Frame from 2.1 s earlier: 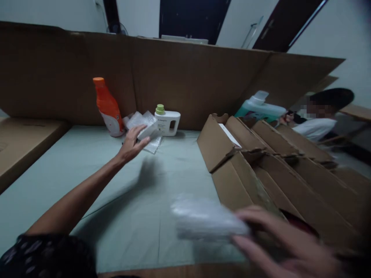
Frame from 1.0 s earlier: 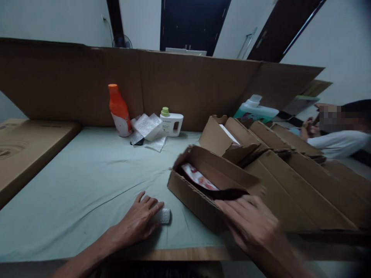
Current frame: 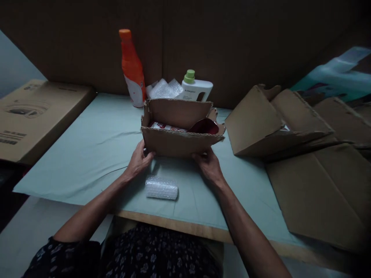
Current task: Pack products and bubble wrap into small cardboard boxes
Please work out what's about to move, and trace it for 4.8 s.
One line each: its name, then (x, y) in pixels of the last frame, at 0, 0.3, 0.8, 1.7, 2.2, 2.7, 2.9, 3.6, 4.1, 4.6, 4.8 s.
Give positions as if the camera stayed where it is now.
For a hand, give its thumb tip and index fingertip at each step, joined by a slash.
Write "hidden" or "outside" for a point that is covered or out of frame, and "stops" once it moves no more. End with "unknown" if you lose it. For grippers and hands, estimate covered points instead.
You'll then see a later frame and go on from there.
rolled bubble wrap strip: (162, 189) (162, 189) (175, 175) (174, 197) (174, 197) (174, 197) (174, 196) (173, 186) (172, 189) (167, 196) (166, 194)
small cardboard box with red pouch: (180, 131) (181, 131) (181, 131) (181, 131) (181, 131) (180, 115) stops
left hand: (155, 151)/(153, 138) (147, 174)/(145, 162) (151, 189)/(158, 190) (161, 192)/(161, 175) (153, 160)/(145, 141) (156, 141)/(150, 127) (157, 180)/(161, 164) (167, 201)/(172, 192) (168, 208)/(170, 207) (176, 162)/(179, 153) (176, 164)/(178, 153)
right hand: (194, 153)/(197, 148) (192, 179)/(191, 174) (191, 197)/(187, 195) (197, 186)/(199, 173) (194, 164)/(198, 155) (197, 146)/(197, 138) (195, 184)/(187, 170) (179, 183)/(172, 183) (186, 167)/(180, 162) (172, 182)/(167, 173) (173, 205)/(164, 194)

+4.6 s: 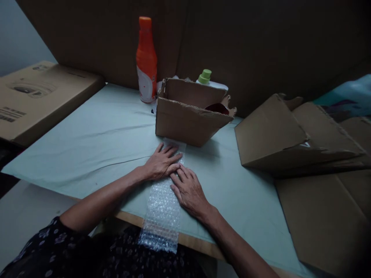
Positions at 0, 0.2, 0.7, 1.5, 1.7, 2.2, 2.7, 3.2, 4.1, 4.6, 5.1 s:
rolled bubble wrap strip: (165, 199) (164, 198) (163, 195) (161, 202) (161, 202) (168, 182) (167, 180) (169, 182) (169, 183) (167, 180) (168, 177)
left hand: (179, 165)/(182, 156) (179, 166)/(182, 155) (177, 167)/(180, 155) (180, 166)/(181, 151) (166, 180)/(175, 171) (155, 192)/(160, 171) (152, 216)/(162, 209) (145, 207)/(163, 204) (154, 210)/(164, 208) (156, 214)/(162, 212) (160, 204)/(163, 194)
right hand: (172, 185)/(168, 175) (171, 210)/(162, 197) (183, 244)/(167, 232) (170, 256)/(157, 253) (172, 246)/(162, 242) (178, 215)/(178, 199) (176, 215)/(168, 210) (173, 226)/(174, 217) (180, 199)/(179, 185) (174, 211)/(168, 204) (175, 209)/(171, 200)

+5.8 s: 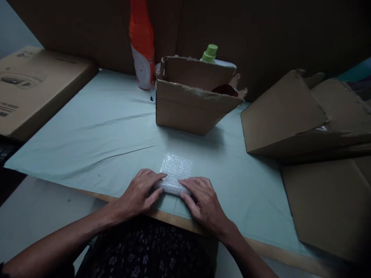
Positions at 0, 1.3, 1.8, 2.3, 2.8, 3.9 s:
rolled bubble wrap strip: (174, 175) (181, 176) (180, 175) (172, 176) (194, 174) (212, 77)
small cardboard box with red pouch: (194, 97) (194, 97) (194, 97) (194, 97) (194, 97) (196, 104)
left hand: (161, 186)/(168, 176) (175, 178)/(177, 161) (172, 172)/(174, 167) (170, 178)/(169, 171) (170, 135)/(169, 105) (165, 118)/(172, 110)
right hand: (182, 189)/(179, 180) (184, 186)/(181, 180) (181, 186)/(181, 176) (178, 181)/(175, 175) (199, 178)/(196, 180) (226, 80)/(219, 79)

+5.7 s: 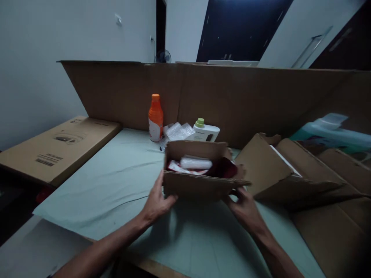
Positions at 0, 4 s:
small cardboard box with red pouch: (201, 171) (82, 123)
right hand: (223, 193)/(222, 194) (103, 133)/(105, 122)

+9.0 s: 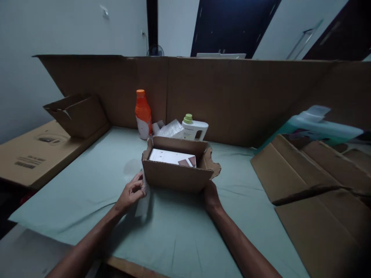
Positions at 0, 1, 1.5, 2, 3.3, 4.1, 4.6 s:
small cardboard box with white carton: (179, 166) (175, 164) (175, 164) (173, 165) (174, 144) stops
flat bubble wrap strip: (141, 189) (179, 218) (189, 224) (172, 217) (172, 217) (178, 214) (178, 239)
left hand: (146, 192)/(141, 196) (148, 197)/(151, 185) (129, 201)/(134, 199) (154, 184)/(153, 171) (151, 165)/(147, 151) (133, 210)/(132, 192) (137, 187)/(139, 187)
right hand: (204, 176)/(196, 178) (192, 235)/(181, 239) (232, 220)/(229, 223) (190, 189)/(192, 177) (191, 169)/(194, 159) (225, 210)/(222, 198) (213, 245)/(208, 242)

